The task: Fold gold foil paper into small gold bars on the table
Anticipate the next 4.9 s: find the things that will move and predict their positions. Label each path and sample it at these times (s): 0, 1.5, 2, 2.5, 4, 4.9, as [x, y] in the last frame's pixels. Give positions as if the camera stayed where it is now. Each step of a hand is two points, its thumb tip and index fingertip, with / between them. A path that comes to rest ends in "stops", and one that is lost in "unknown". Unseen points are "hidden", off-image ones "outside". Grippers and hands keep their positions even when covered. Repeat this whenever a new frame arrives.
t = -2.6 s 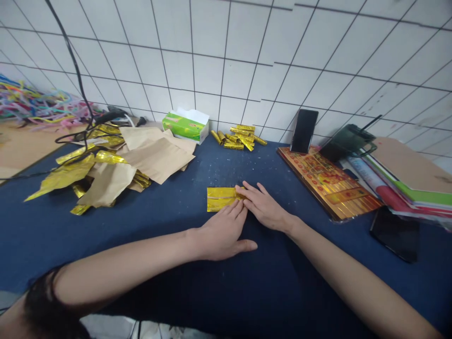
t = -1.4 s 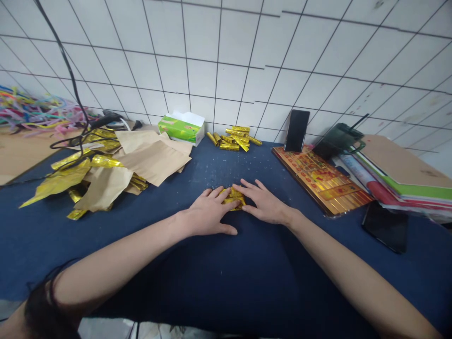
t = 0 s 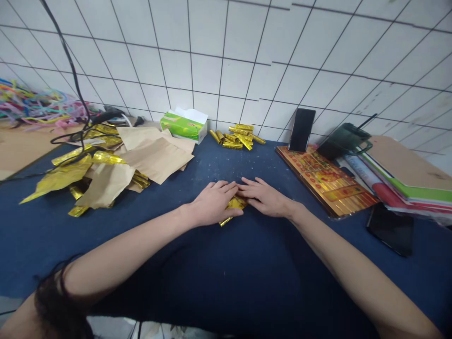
folded gold foil sheet: [232, 207] [235, 200] [230, 197] [230, 198] [230, 198] [232, 194]
left hand: [242, 214]/[241, 192] [229, 181]/[227, 180] [222, 182]/[223, 172] [225, 183]/[226, 182] [211, 206]/[222, 197] [219, 204]/[225, 203]
right hand: [251, 201]/[232, 193] [244, 183]/[245, 179] [242, 183]/[238, 177] [240, 185]/[238, 186] [249, 212]/[238, 196] [241, 209]/[238, 204]

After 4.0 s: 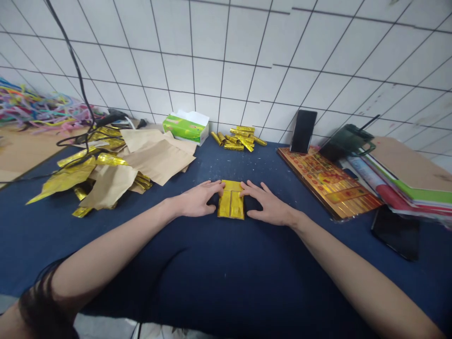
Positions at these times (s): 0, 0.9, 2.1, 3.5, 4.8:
left hand: [212, 207]/[223, 198] [220, 206]/[226, 204] [225, 198]/[224, 200] [222, 198]/[228, 186] [230, 229]/[235, 196]
right hand: [251, 214]/[239, 197] [242, 211]/[239, 205] [243, 200]/[246, 209] [243, 200]/[247, 206] [243, 202]/[236, 190]

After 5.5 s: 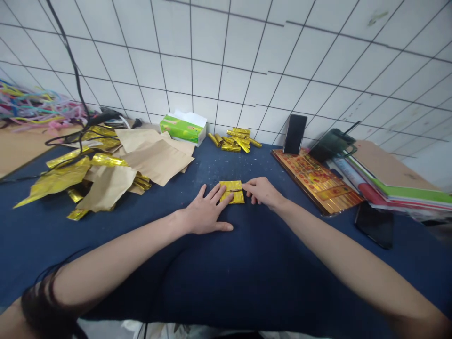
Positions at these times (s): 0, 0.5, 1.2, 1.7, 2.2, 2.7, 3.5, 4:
left hand: [234, 228]/[233, 195] [234, 227]/[233, 194] [239, 236]/[237, 200] [242, 244]/[240, 205] [242, 247]/[242, 206] [239, 248]/[244, 208] [237, 249]/[245, 209] [242, 247]/[245, 210]
right hand: [242, 185]/[245, 194] [240, 176]/[239, 187] [240, 188]/[245, 193] [243, 189]/[245, 192] [250, 209]/[241, 201] [249, 227]/[240, 211] [249, 225]/[241, 207] [252, 194]/[249, 189]

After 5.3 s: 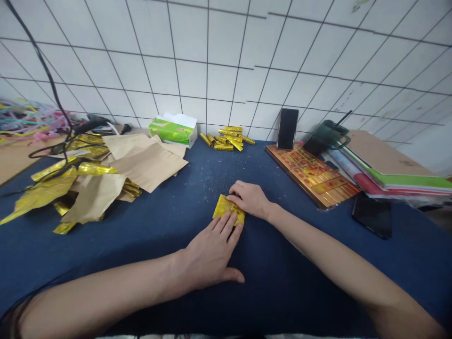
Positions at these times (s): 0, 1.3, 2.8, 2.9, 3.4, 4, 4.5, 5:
left hand: [248, 282]/[244, 224] [253, 277]/[249, 221] [248, 255]/[246, 217] [231, 215]/[234, 205] [224, 211]/[236, 206] [232, 224]/[237, 209] [241, 263]/[238, 209] unknown
right hand: [228, 195]/[231, 196] [213, 192]/[223, 194] [241, 208]/[233, 196] [240, 207]/[233, 195] [237, 218]/[233, 194] [238, 215]/[233, 196] [240, 212]/[233, 195] [243, 215]/[234, 192]

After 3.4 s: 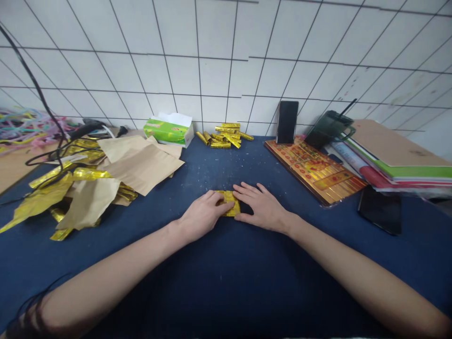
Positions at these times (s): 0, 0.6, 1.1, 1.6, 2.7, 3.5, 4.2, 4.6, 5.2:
left hand: [222, 211]/[234, 205] [229, 224]/[235, 208] [239, 265]/[236, 209] unknown
right hand: [235, 218]/[230, 193] [235, 215]/[231, 196] [237, 212]/[230, 195] [240, 215]/[232, 191] [229, 229]/[218, 194] [214, 259]/[201, 217] [204, 195]/[201, 175] unknown

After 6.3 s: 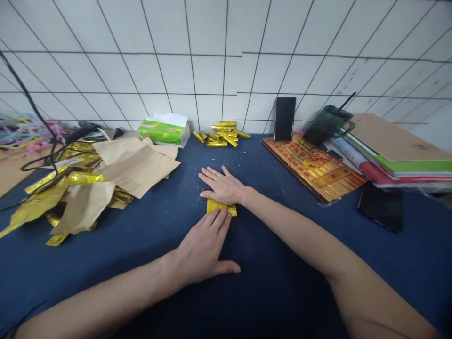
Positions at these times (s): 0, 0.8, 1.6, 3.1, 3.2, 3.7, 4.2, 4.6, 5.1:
right hand: [200, 195]/[198, 175] [199, 192]/[200, 167] [198, 190]/[199, 170] [185, 187]/[178, 176] [202, 197]/[196, 182] [205, 194]/[204, 171] unknown

